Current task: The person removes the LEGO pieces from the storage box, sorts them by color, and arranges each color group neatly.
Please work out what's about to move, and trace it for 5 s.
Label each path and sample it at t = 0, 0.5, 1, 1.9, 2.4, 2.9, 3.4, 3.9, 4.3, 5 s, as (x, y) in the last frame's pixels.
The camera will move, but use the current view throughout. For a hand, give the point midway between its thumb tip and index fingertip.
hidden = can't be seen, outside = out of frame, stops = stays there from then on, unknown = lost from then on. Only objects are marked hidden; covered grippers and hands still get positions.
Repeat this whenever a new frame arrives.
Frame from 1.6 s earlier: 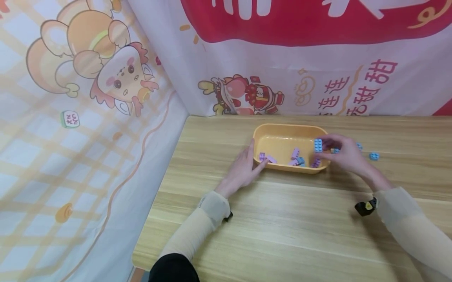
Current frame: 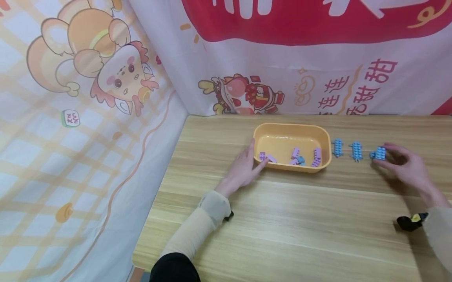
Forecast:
blue rectangular LEGO brick: (381, 154) (387, 154) (390, 154) (389, 156) stops
right hand: (373, 151) (384, 153) (389, 153) (387, 153) (385, 153) (376, 141) (345, 137) (315, 143) (298, 155) (289, 162)

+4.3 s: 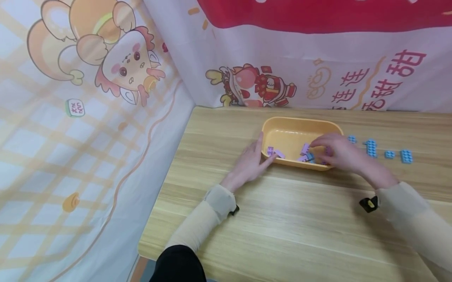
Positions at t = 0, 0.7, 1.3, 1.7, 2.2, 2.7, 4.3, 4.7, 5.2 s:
small blue LEGO brick: (310, 156) (310, 156) (311, 151) (311, 146) (316, 138) (332, 130) (434, 158) (429, 160) (423, 162)
right hand: (308, 153) (298, 160) (299, 159) (305, 151) (310, 141) (327, 131) (426, 153) unknown

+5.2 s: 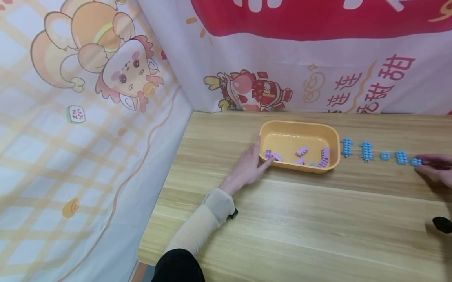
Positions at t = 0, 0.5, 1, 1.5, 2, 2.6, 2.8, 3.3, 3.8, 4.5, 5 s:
small blue LEGO brick: (313, 164) (313, 164) (313, 164) (313, 164) (313, 164) (313, 164) (311, 161) (310, 154) (330, 147) (399, 155) (439, 161)

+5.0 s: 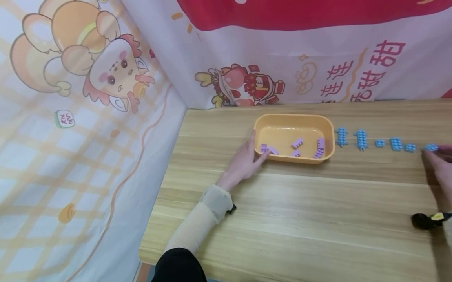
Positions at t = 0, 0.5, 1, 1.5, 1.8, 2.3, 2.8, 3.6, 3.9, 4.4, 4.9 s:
right hand: (425, 146) (419, 146) (422, 145) (426, 141) (409, 130) (360, 123) (314, 137) (291, 149) (290, 149) (289, 140) (291, 137)

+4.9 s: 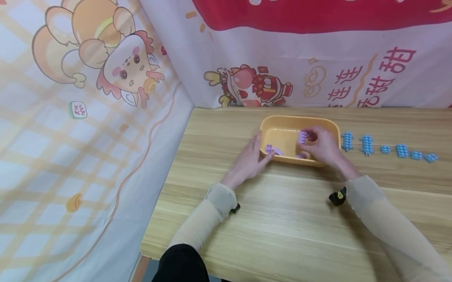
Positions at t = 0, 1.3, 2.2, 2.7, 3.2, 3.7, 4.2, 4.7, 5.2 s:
purple rectangular LEGO brick: (303, 137) (342, 144) (351, 169) (347, 169) (344, 168) (344, 169) stops
right hand: (297, 139) (334, 144) (343, 168) (339, 167) (336, 169) (336, 169) (345, 154) (311, 138) (284, 140)

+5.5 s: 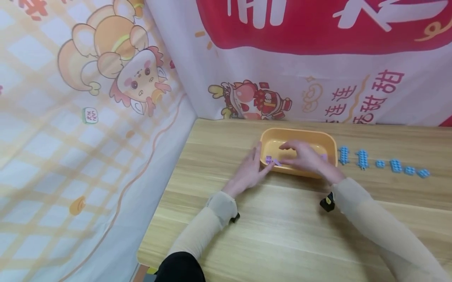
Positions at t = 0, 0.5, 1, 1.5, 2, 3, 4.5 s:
purple rectangular LEGO brick: (277, 162) (277, 163) (277, 158) (286, 153) (302, 151) (344, 166) (364, 190)
right hand: (276, 155) (273, 163) (273, 162) (280, 154) (295, 151) (339, 166) (358, 189)

